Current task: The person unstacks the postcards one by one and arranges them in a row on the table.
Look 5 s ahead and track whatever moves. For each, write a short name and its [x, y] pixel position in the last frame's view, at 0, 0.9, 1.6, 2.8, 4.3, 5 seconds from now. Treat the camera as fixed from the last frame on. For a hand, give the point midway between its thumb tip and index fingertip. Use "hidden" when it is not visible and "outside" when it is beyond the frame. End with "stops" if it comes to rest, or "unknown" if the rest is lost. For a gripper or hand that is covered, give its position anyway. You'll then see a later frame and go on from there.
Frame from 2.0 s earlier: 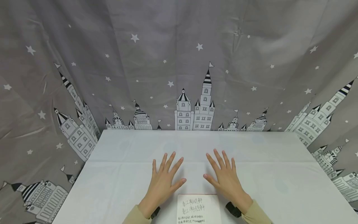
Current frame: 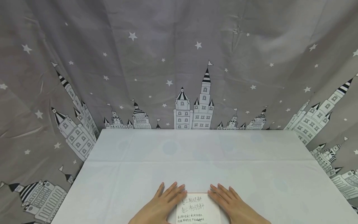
white postcard with handwriting: [198, 210] [198, 210] [198, 205] [185, 195] [165, 170] [158, 159]
left hand: [178, 209] [177, 208] [176, 205] [163, 195] [144, 171] [139, 160]
right hand: [204, 209] [204, 210] [206, 205] [194, 194] [173, 169] [165, 158]

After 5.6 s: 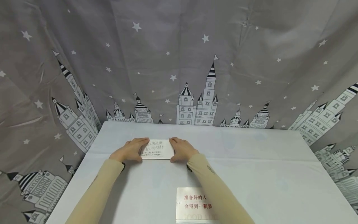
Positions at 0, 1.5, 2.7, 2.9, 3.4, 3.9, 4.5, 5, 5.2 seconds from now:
left hand: [139, 149] [147, 150] [168, 170] [169, 175] [174, 186] [178, 203] stops
right hand: [164, 149] [169, 147] [189, 160] [195, 166] [208, 179] [207, 195] [205, 204] stops

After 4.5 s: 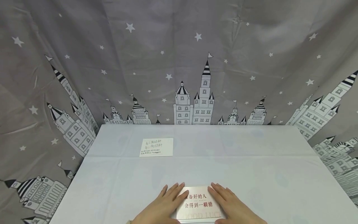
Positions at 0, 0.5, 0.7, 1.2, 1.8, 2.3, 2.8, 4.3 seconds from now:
pink postcard with red text: [198, 203] [198, 205] [198, 203] [198, 199] [198, 195] [198, 189] [197, 183] [194, 163]
left hand: [179, 206] [178, 206] [178, 205] [177, 200] [177, 196] [177, 190] [176, 185] [175, 164]
right hand: [204, 202] [203, 204] [203, 203] [205, 199] [206, 195] [205, 190] [204, 184] [199, 163]

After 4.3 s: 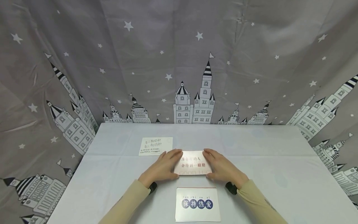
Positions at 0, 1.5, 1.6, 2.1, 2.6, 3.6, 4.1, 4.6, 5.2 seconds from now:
pink postcard with red text: [193, 163] [191, 148] stops
left hand: [174, 164] [173, 149] [173, 148] [173, 146] [173, 146] [173, 146] [173, 149] [172, 155] [173, 165]
right hand: [198, 163] [196, 147] [196, 147] [195, 146] [195, 146] [195, 146] [196, 147] [199, 150] [200, 162]

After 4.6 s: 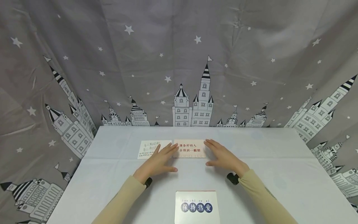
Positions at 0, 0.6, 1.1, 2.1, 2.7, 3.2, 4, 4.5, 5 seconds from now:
white postcard with blue circles: [196, 208] [196, 208] [196, 208] [196, 208] [196, 208] [197, 208] [199, 204] [202, 200] [206, 190]
left hand: [171, 157] [172, 168] [175, 175] [181, 209] [181, 209] [182, 209] [180, 205] [182, 200] [187, 190]
right hand: [199, 152] [199, 165] [201, 179] [199, 209] [199, 210] [200, 208] [204, 205] [208, 200] [213, 192]

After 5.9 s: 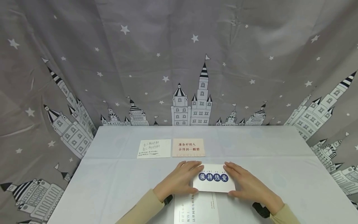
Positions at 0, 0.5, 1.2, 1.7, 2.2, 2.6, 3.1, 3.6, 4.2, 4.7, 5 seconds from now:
white postcard with blue circles: [214, 178] [218, 172] [220, 167] [222, 161] [223, 155] [223, 152] [222, 149] stops
left hand: [194, 178] [198, 172] [202, 167] [204, 161] [206, 155] [206, 152] unknown
right hand: [220, 179] [223, 173] [225, 168] [227, 162] [227, 156] [227, 152] [226, 149] stops

